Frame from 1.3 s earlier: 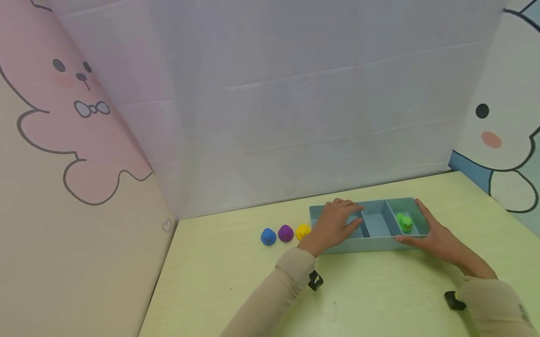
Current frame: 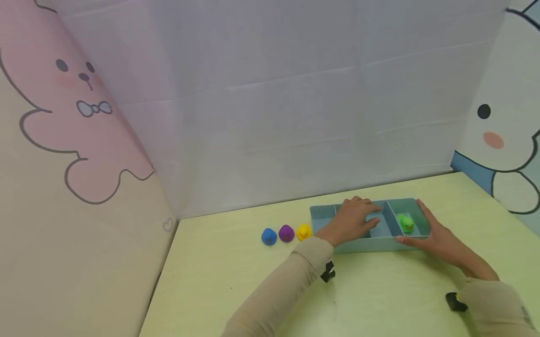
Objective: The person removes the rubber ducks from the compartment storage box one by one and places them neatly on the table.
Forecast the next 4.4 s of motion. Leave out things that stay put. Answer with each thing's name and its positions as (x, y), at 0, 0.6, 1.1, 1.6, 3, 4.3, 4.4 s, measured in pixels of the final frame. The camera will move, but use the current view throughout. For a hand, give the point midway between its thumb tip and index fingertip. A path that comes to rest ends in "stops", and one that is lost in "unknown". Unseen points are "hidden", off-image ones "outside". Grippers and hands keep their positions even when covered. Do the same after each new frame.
green rubber duck: (407, 223) (407, 223) (407, 223) (407, 225) (412, 217) (375, 216) (371, 216)
left hand: (381, 216) (402, 217) (411, 221) (412, 224) (416, 218) (375, 216) (371, 216)

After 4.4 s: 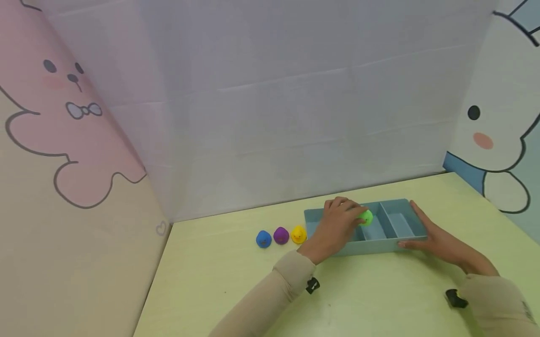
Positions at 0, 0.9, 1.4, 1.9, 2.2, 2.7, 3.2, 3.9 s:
green rubber duck: (365, 217) (336, 222) (320, 224) (302, 226) (291, 228) (274, 229) (258, 230) (247, 240)
left hand: (365, 216) (335, 220) (318, 223) (300, 225) (289, 227) (272, 227) (256, 229) (243, 239)

